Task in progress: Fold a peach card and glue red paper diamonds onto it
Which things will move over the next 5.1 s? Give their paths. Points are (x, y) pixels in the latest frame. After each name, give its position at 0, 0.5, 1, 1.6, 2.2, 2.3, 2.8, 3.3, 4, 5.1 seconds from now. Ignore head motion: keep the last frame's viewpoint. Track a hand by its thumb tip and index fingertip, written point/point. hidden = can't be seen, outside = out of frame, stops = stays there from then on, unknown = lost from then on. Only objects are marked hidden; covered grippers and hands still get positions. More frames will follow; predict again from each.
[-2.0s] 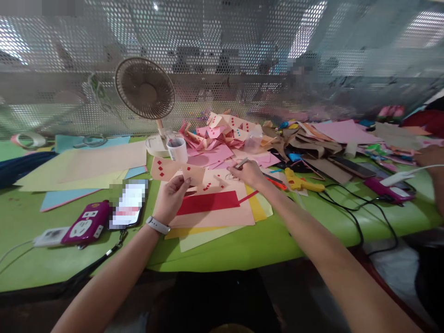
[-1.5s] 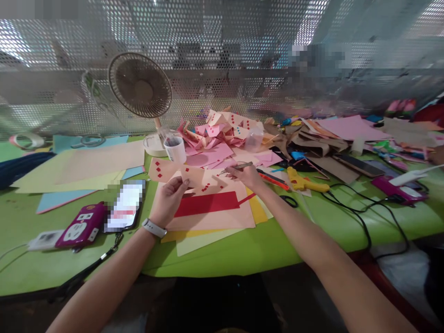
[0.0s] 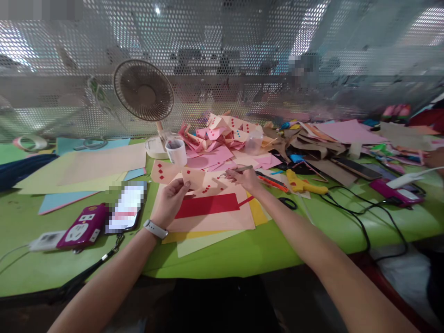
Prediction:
peach card with red diamonds: (178, 174) (180, 177) (187, 180) (188, 179) (186, 179) (185, 179) (188, 179) (187, 181) (185, 175) (176, 173)
metal tweezers: (237, 171) (245, 164) (236, 175) (233, 177) (232, 179) (233, 180) (236, 181) (228, 190) (231, 175) (228, 180)
small red paper diamond: hidden hidden (210, 178) (201, 182) (199, 182) (198, 184) (199, 185) (197, 182) (195, 177) (187, 176)
left hand: (192, 183)/(195, 181) (195, 183)/(197, 180) (201, 187)/(204, 185) (202, 189)/(204, 186) (201, 187)/(203, 188) (201, 188)/(202, 188) (200, 187)/(201, 191) (202, 191)/(200, 200) (198, 188)/(200, 188) (191, 184)/(193, 185)
right hand: (226, 170)/(228, 173) (230, 163)/(229, 166) (219, 173)/(219, 175) (217, 175)/(217, 177) (217, 179)/(216, 179) (216, 180)/(215, 180) (222, 175)/(216, 170) (211, 189)/(208, 182) (227, 179)/(218, 174) (305, 187)/(304, 175)

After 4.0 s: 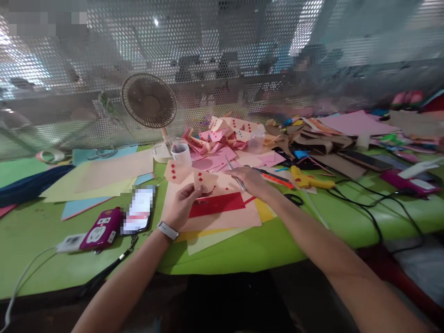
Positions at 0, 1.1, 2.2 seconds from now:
right hand: (231, 178)/(222, 174) (310, 182)/(308, 170) unknown

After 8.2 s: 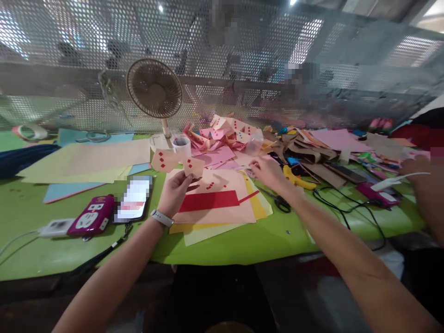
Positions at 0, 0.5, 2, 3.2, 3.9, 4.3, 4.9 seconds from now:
peach card with red diamonds: (177, 164) (178, 164) (182, 166) (182, 166) (183, 165) (183, 165) (191, 169)
metal tweezers: (246, 173) (244, 168) (231, 178) (228, 183) (228, 181) (227, 180) (241, 176)
small red paper diamond: (189, 166) (190, 166) (193, 168) (193, 169) (193, 168) (193, 168) (202, 172)
left hand: (194, 175)/(196, 172) (195, 176)/(197, 172) (198, 177)/(198, 176) (198, 177)/(198, 177) (198, 177)/(198, 178) (199, 177)/(198, 178) (207, 182)/(207, 182)
right hand: (252, 166)/(251, 167) (240, 166)/(242, 171) (225, 179)/(220, 178) (223, 184)/(218, 183) (224, 183)/(218, 181) (224, 182)/(219, 181) (230, 174)/(227, 175)

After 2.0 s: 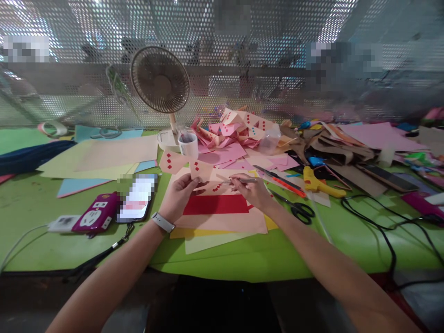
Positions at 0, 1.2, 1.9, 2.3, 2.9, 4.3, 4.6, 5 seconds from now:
peach card with red diamonds: (185, 166) (185, 165) (186, 165) (186, 165) (195, 170) (196, 176) stops
metal tweezers: (239, 180) (236, 186) (236, 184) (235, 183) (251, 180) (236, 188) stops
small red paper diamond: (197, 168) (197, 169) (197, 169) (197, 169) (207, 174) (207, 179) stops
left hand: (202, 179)/(203, 177) (202, 179)/(203, 178) (202, 179)/(203, 179) (203, 179)/(203, 179) (211, 184)/(213, 185) (210, 187)/(212, 186) stops
right hand: (233, 182)/(228, 180) (231, 187)/(225, 186) (232, 186)/(226, 183) (231, 184)/(227, 183) (239, 177)/(235, 178) (230, 186)/(229, 189) stops

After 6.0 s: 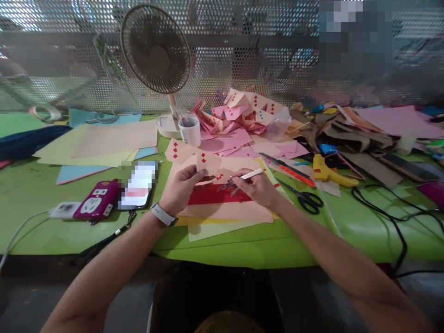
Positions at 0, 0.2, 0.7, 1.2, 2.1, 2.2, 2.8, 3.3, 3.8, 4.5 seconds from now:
peach card with red diamonds: (192, 156) (192, 156) (194, 158) (194, 159) (194, 159) (194, 159) (199, 162) stops
metal tweezers: (243, 178) (244, 180) (239, 190) (240, 190) (240, 187) (240, 185) (263, 171) (258, 173) (256, 175) (254, 177)
small red paper diamond: (203, 160) (204, 160) (205, 162) (204, 163) (205, 162) (205, 162) (211, 164) (214, 166) stops
left hand: (210, 172)/(210, 172) (209, 172)/(208, 174) (209, 173)/(209, 174) (209, 172)/(209, 174) (209, 173)/(210, 175) (209, 173)/(209, 175) (217, 176)/(215, 176) (220, 178)/(220, 176) (220, 179)/(220, 174) (219, 176)/(218, 178)
right hand: (232, 180)/(230, 182) (232, 183)/(229, 185) (229, 193)/(223, 192) (230, 193)/(223, 192) (230, 190)/(219, 183) (230, 188)/(220, 182) (249, 167)/(244, 163) (246, 170)/(241, 164) (244, 173)/(239, 166) (243, 176)/(237, 169)

